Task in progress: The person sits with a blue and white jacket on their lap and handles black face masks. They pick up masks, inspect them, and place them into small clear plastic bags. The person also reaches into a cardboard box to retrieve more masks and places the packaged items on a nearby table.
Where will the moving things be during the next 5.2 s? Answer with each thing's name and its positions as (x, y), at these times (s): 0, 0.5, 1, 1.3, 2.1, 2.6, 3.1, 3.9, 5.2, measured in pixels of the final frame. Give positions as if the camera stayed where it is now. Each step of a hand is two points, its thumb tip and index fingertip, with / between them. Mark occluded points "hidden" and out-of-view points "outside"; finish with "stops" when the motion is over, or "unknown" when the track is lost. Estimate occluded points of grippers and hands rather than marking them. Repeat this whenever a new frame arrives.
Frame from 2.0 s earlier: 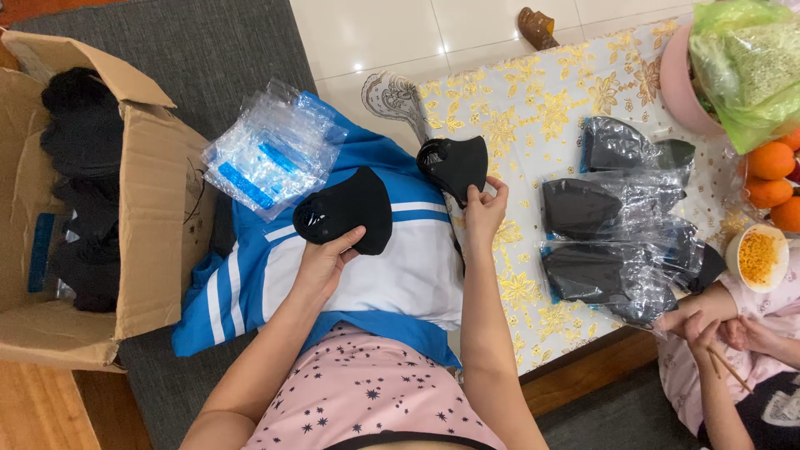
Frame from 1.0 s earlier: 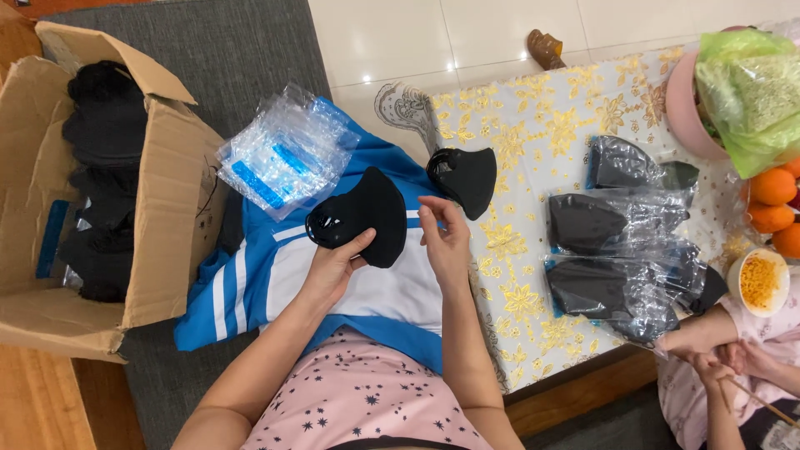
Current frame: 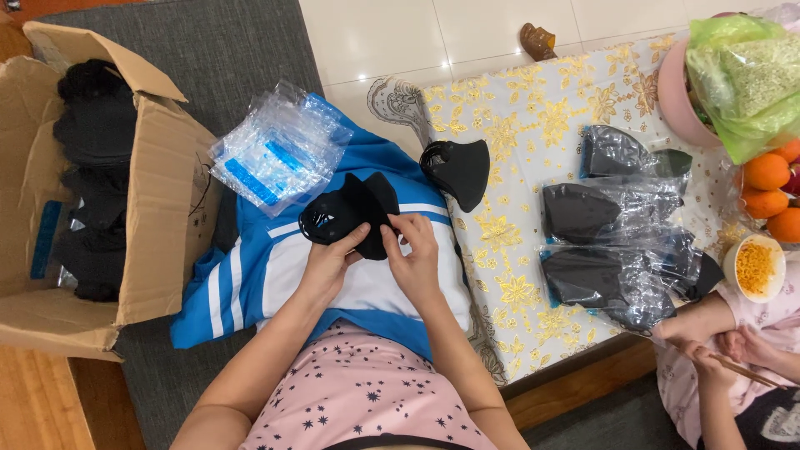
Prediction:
stack of black face masks: (344, 219) (351, 217) (346, 213) (347, 212) (353, 211) (361, 214) (363, 223) (361, 228) (348, 210)
black face mask: (366, 209) (379, 204) (459, 165) (461, 169) (460, 169) (459, 170) (459, 170) (459, 170) hidden
black face mask: hidden hidden hidden hidden hidden hidden hidden (371, 214) (467, 163)
left hand: (373, 222)/(360, 210) (376, 228)/(360, 211) (366, 227)/(349, 210) (367, 226)/(349, 209) (368, 224)/(354, 206) (372, 222)/(365, 205) (378, 237)/(370, 219) (385, 234)/(375, 227) (365, 224)/(352, 207)
right hand: (384, 226)/(382, 217) (408, 214)/(406, 210) (476, 188)/(474, 188) (479, 192)/(479, 191) (479, 193)/(492, 190) (391, 223)/(403, 191) (401, 206)/(408, 177) (402, 201)/(398, 182) (483, 184)/(483, 184)

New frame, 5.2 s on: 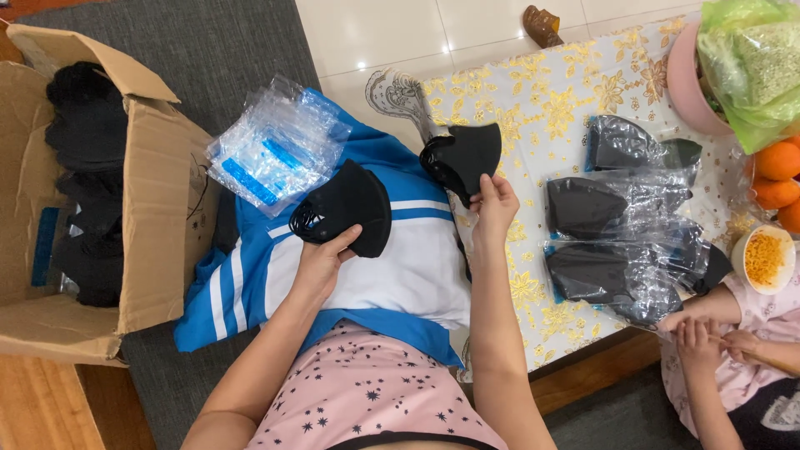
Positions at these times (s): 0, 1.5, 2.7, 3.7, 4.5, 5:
black face mask: hidden hidden (363, 206) (461, 162) stops
right hand: (485, 178)/(485, 178) (463, 183)/(465, 177) (390, 229)/(377, 220) (480, 180)/(494, 168) (480, 182)/(502, 172) (388, 229)/(403, 189)

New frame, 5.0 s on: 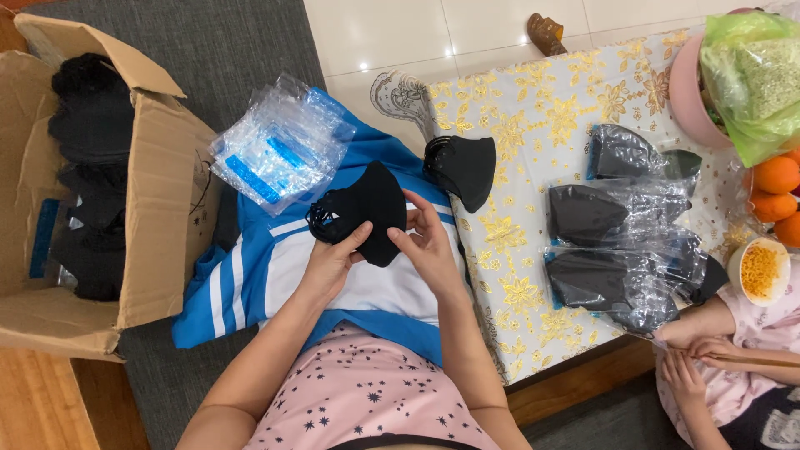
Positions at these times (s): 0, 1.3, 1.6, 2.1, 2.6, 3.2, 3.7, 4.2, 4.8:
stack of black face masks: (362, 214) (358, 216) (353, 217) (339, 209) (339, 208) (339, 209) (357, 216) (358, 228) (347, 215)
black face mask: hidden (370, 216) (401, 201) (466, 162) (464, 165) stops
left hand: (372, 221)/(369, 208) (379, 231)/(370, 215) (375, 231)/(363, 213) (359, 220)/(345, 205) (359, 219)/(345, 206) (357, 220)/(347, 205) (373, 224)/(366, 213) (377, 236)/(372, 226) (370, 227)/(362, 213)
right hand: (391, 232)/(406, 192) (394, 228)/(394, 222) (423, 208)/(427, 205) (480, 180)/(482, 179) (480, 184)/(492, 177) (481, 185)/(500, 174) (387, 200)/(398, 165) (386, 196)/(392, 198) (384, 224)/(385, 219)

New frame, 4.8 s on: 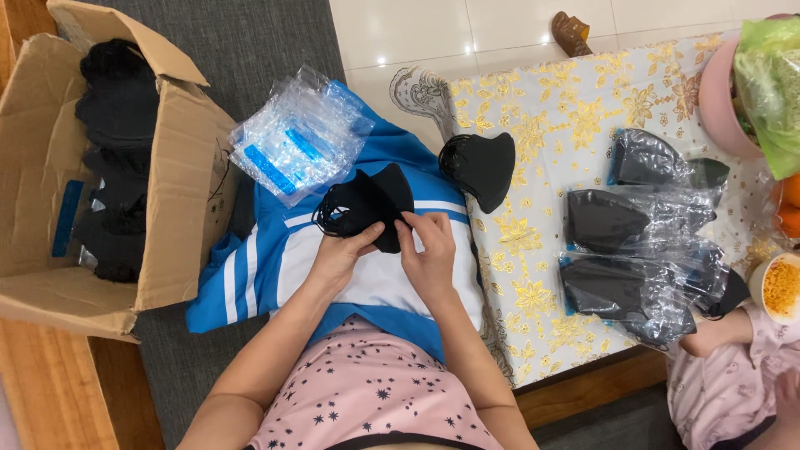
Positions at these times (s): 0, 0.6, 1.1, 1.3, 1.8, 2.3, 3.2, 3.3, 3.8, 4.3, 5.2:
stack of black face masks: (362, 210) (352, 203) (355, 203) (355, 203) (358, 200) (370, 203) (375, 227) (374, 227) (366, 208) stops
black face mask: (375, 209) (483, 162) (484, 165) (482, 166) (483, 165) (482, 169) (482, 169) (482, 169) (482, 169) hidden hidden
black face mask: hidden hidden hidden hidden hidden hidden (384, 215) (381, 214) (377, 211) (483, 162) (482, 166)
left hand: (385, 223)/(377, 209) (367, 214)/(352, 199) (370, 214)/(357, 199) (369, 215)/(357, 201) (368, 210)/(361, 197) (379, 216)/(374, 200) (390, 235)/(381, 226) (389, 235)/(381, 228) (385, 220)/(374, 212) (373, 216)/(363, 207) (377, 214)/(366, 203)
right hand: (400, 220)/(401, 216) (495, 183)/(494, 184) (496, 185)/(501, 182) (499, 188)/(512, 181) (497, 189)/(516, 180) (395, 223)/(410, 189) (408, 198)/(406, 187) (406, 202)/(407, 196) (412, 212)/(406, 206) (498, 179)/(500, 172) (499, 188)/(514, 182)

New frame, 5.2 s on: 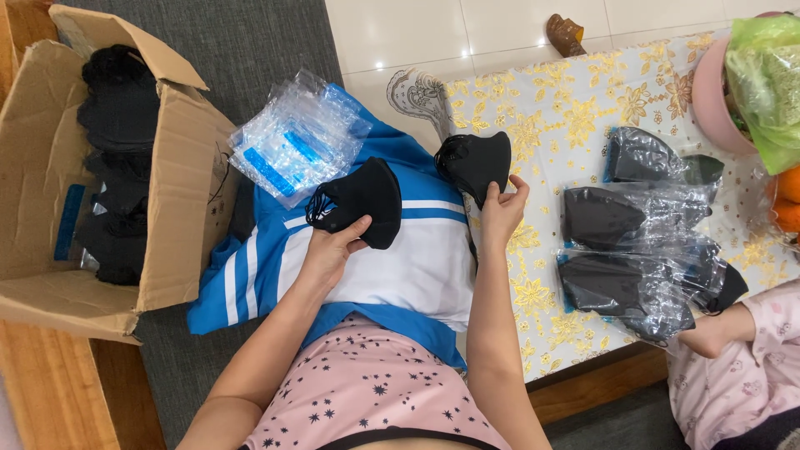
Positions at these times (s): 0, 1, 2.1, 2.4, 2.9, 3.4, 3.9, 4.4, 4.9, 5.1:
stack of black face masks: (359, 205) (373, 209) (359, 207) (363, 206) (352, 204) (353, 204) (360, 201) (367, 201) (373, 212) (374, 216)
black face mask: hidden hidden (370, 202) (378, 198) (481, 157) (479, 163) stops
left hand: (375, 213)/(364, 203) (389, 230)/(382, 219) (382, 218)/(374, 212) (382, 219)/(373, 211) (368, 212)/(357, 204) (369, 214)/(360, 203) (369, 210)/(364, 199) (373, 208)/(372, 200) (387, 231)/(382, 218) (389, 234)/(384, 221)
right hand: (495, 186)/(510, 180) (408, 212)/(420, 179) (395, 215)/(395, 210) (404, 212)/(402, 205) (497, 182)/(497, 180) (496, 184)/(505, 179) (494, 188)/(510, 181) (410, 206)/(423, 177) (409, 201)/(415, 174) (406, 193)/(406, 168)

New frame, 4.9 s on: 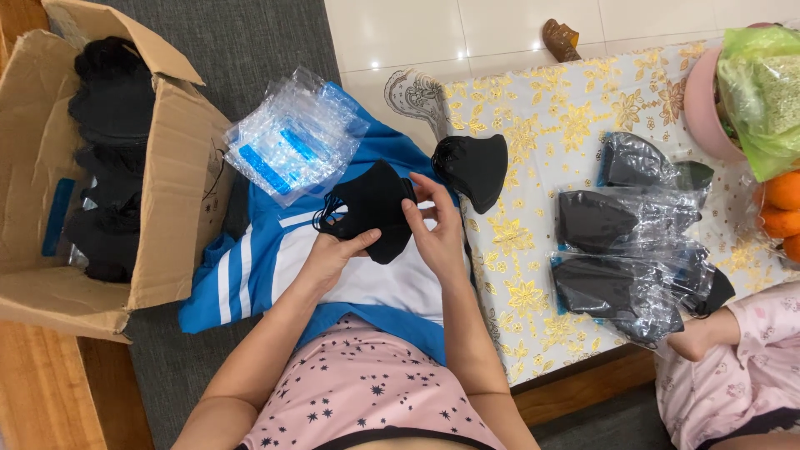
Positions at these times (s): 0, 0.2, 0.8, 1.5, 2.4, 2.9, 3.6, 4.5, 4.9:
black face mask: hidden (381, 205) (366, 197) (476, 160) (477, 167) (478, 167) (478, 167) (478, 167) hidden
black face mask: hidden hidden hidden hidden hidden hidden (381, 203) (395, 196) (476, 161)
left hand: (384, 230)/(378, 217) (386, 234)/(381, 220) (374, 221)/(366, 211) (371, 214)/(362, 204) (374, 210)/(368, 200) (373, 209)/(370, 199) (388, 233)/(384, 220) (375, 221)/(366, 210) (373, 217)/(362, 208)
right hand: (406, 201)/(413, 174) (404, 193)/(404, 168) (391, 211)/(393, 204) (495, 184)/(496, 181) (494, 190)/(514, 184) (402, 215)/(406, 195) (401, 191)/(402, 168) (427, 204)/(427, 197) (493, 181)/(494, 177)

